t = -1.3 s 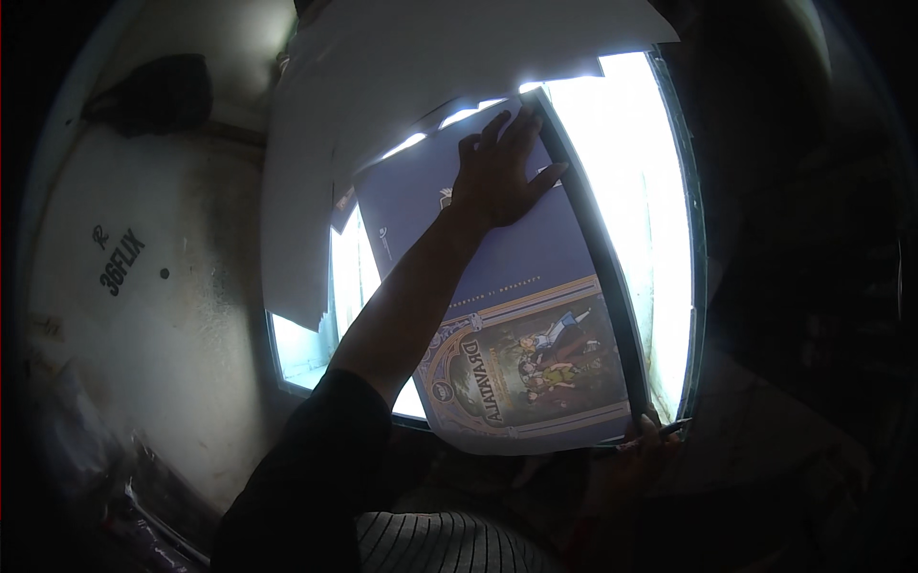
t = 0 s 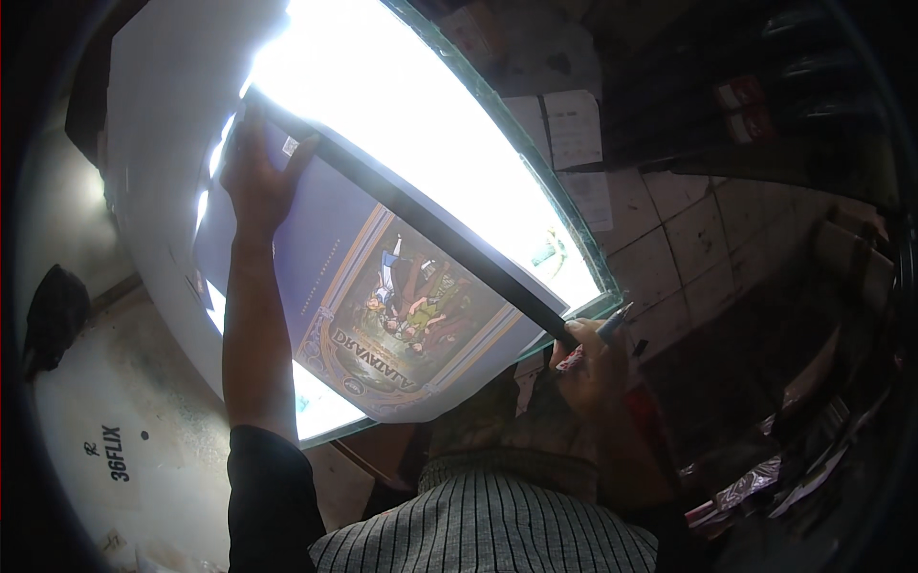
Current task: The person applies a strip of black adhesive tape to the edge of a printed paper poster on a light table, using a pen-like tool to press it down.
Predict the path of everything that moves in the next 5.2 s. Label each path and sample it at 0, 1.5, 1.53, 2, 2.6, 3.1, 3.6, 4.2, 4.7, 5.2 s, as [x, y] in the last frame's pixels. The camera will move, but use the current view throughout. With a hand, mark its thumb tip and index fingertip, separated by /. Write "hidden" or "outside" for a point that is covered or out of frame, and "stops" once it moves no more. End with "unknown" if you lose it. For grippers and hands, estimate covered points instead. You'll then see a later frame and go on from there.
long black strip: [427, 222] [431, 219] [432, 219] [404, 185] [398, 181] [398, 180] [406, 178] [397, 174] [389, 171] [403, 191]
marker pen: [592, 341] [594, 330] [595, 330] [600, 335] [602, 332] [601, 330] [645, 302] [290, 49] [297, 72] [579, 294]
right hand: [559, 336]/[573, 318] [563, 335]/[574, 313] [564, 334]/[575, 312] [572, 329]/[578, 319] [575, 324]/[582, 314] [573, 325]/[582, 315] [606, 309]/[620, 281] [265, 69]/[268, 66] [285, 80]/[286, 78] [551, 288]/[551, 272]

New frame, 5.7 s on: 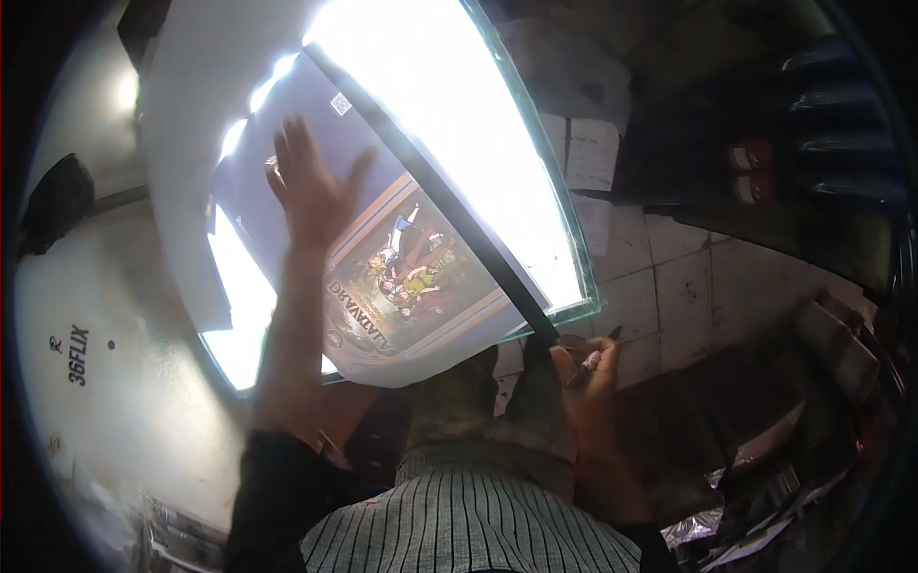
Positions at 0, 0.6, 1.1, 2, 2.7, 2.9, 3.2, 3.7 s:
blue illustrated poster: [351, 229] [437, 183] [429, 188] stops
long black strip: [435, 189] [586, 119] [516, 161] [477, 220] [481, 216] [466, 225] stops
marker pen: [594, 358] [723, 313] [689, 316] [663, 335] [663, 336] [663, 338] stops
left hand: [377, 155]/[302, 116] [462, 283]/[456, 207] [380, 177]/[339, 148] [375, 167]/[328, 146] [384, 163]/[331, 136] [404, 188]/[318, 136] [404, 186]/[324, 124] [403, 189]/[323, 128]
right hand: [560, 350]/[583, 339] [695, 298]/[690, 285] [664, 322]/[663, 299] [628, 348]/[637, 317] [628, 347]/[638, 318] [618, 350]/[636, 326] [627, 348]/[637, 336] [630, 342]/[635, 331]

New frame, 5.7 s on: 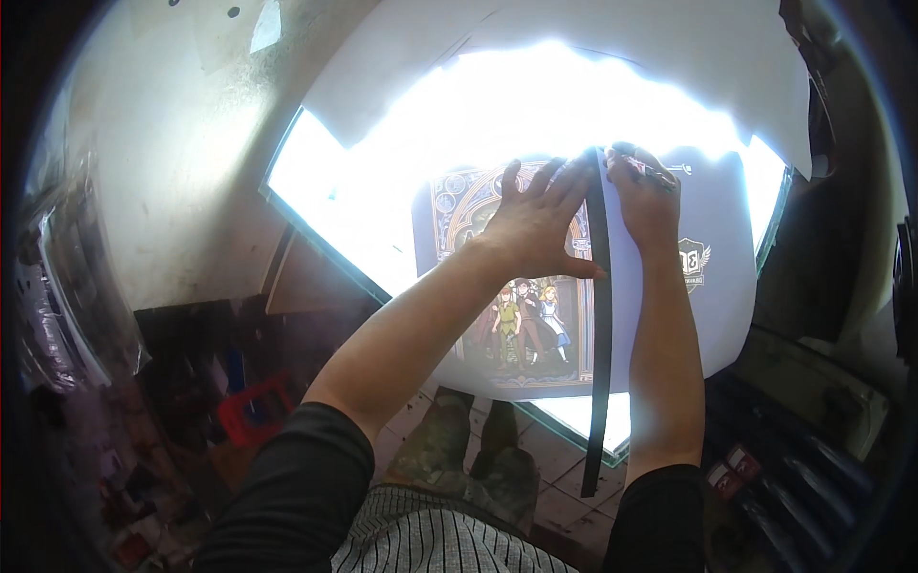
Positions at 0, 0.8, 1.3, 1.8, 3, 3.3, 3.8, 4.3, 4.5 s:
long black strip: [602, 318] [602, 317] hidden hidden [591, 332] [591, 333] [593, 335] [600, 327] [595, 319]
marker pen: [641, 168] [642, 167] [641, 167] [640, 163] [644, 401] [636, 423] [639, 438] [599, 495] [594, 485]
right hand: [611, 154]/[612, 146] [610, 156]/[612, 146] [609, 153]/[609, 147] [609, 153]/[606, 151] [624, 378]/[626, 376] [620, 397]/[623, 395] [618, 412]/[623, 411] [570, 477]/[601, 474] [576, 475]/[593, 466]

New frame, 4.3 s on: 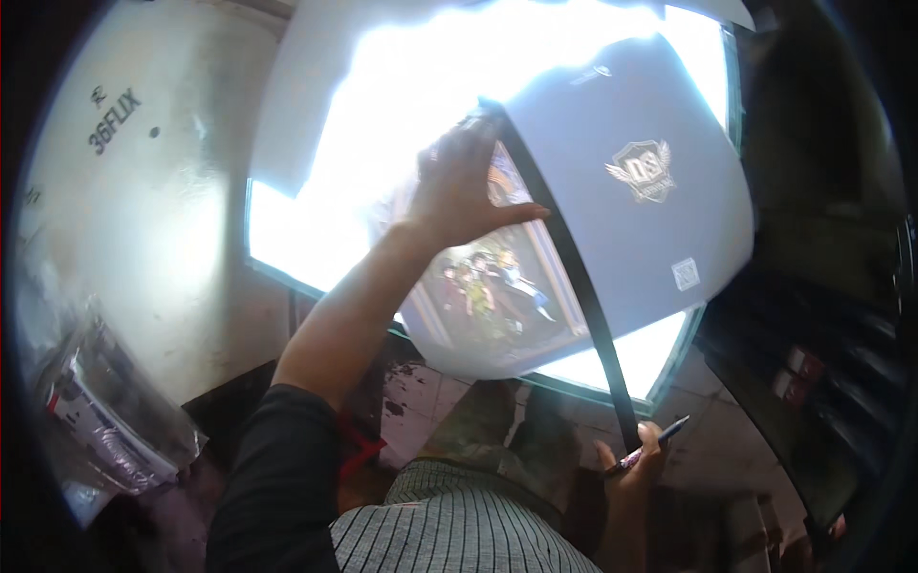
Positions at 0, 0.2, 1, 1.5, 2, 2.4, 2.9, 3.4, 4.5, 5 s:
long black strip: [578, 272] [573, 266] [557, 257] [558, 254] [565, 262] [552, 259] [551, 261] [551, 260] [558, 248] [560, 258]
marker pen: [645, 447] [640, 437] [628, 439] [630, 434] [627, 436] [629, 432] [615, 435] [616, 434] [565, 123] [544, 118]
left hand: [537, 211]/[493, 116] [516, 203]/[490, 120] [509, 189]/[482, 124] [508, 187]/[480, 125] unknown
right hand: [611, 435]/[640, 423] [619, 430]/[632, 416] [603, 427]/[623, 416] [607, 421]/[624, 414] [609, 418]/[625, 411] [602, 422]/[619, 414] [590, 419]/[611, 409] [593, 418]/[613, 408] [531, 105]/[541, 105] [512, 107]/[523, 102]

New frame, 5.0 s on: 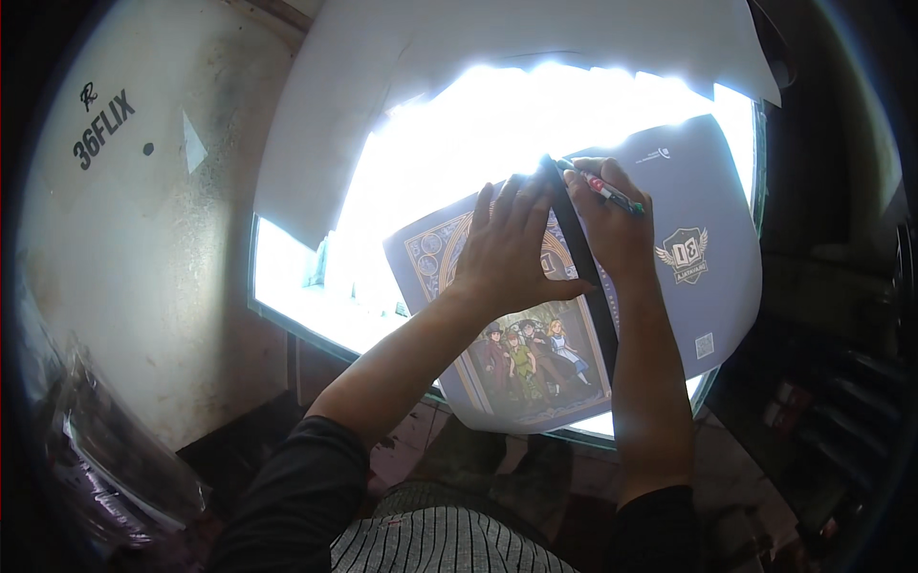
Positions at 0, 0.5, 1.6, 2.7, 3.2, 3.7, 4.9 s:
blue illustrated poster: hidden hidden hidden [381, 202] [450, 254] [503, 284] [513, 301]
long black strip: [603, 324] [603, 333] [657, 310] [689, 311] [632, 300] [620, 264] [621, 261]
marker pen: [602, 188] [653, 379] [659, 479] hidden hidden [660, 436] [660, 425]
right hand: [574, 173]/[581, 166] [635, 363]/[644, 350] [647, 464]/[667, 459] [635, 469]/[654, 469] [628, 462]/[654, 457] [634, 428]/[652, 420] [634, 410]/[652, 404]

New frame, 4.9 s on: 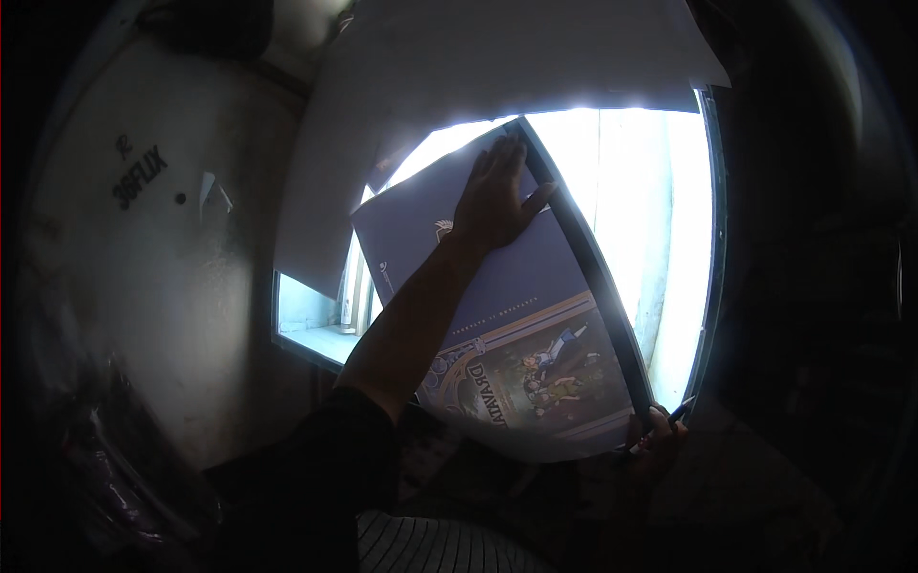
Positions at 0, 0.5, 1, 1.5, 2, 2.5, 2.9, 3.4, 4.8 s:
blue illustrated poster: [491, 304] [491, 304] [491, 304] [491, 304] [491, 304] [491, 304] [491, 304] [491, 304] [583, 312]
long black strip: [600, 269] [597, 296] [599, 316] [592, 313] [599, 295] [595, 271] [591, 273] [591, 303] [629, 318]
marker pen: [664, 427] [657, 449] [655, 454] [655, 453] [676, 457] [575, 137] [567, 136] [664, 447] [656, 505]
left hand: [553, 184]/[518, 137] [552, 213]/[518, 128] [551, 213]/[523, 128] unknown
right hand: [636, 415]/[652, 407] [632, 443]/[651, 430] [633, 448]/[651, 437] [633, 448]/[651, 436] [659, 449]/[681, 426] [551, 126]/[561, 123] [549, 126]/[554, 124] [657, 435]/[663, 428] [645, 486]/[654, 475]

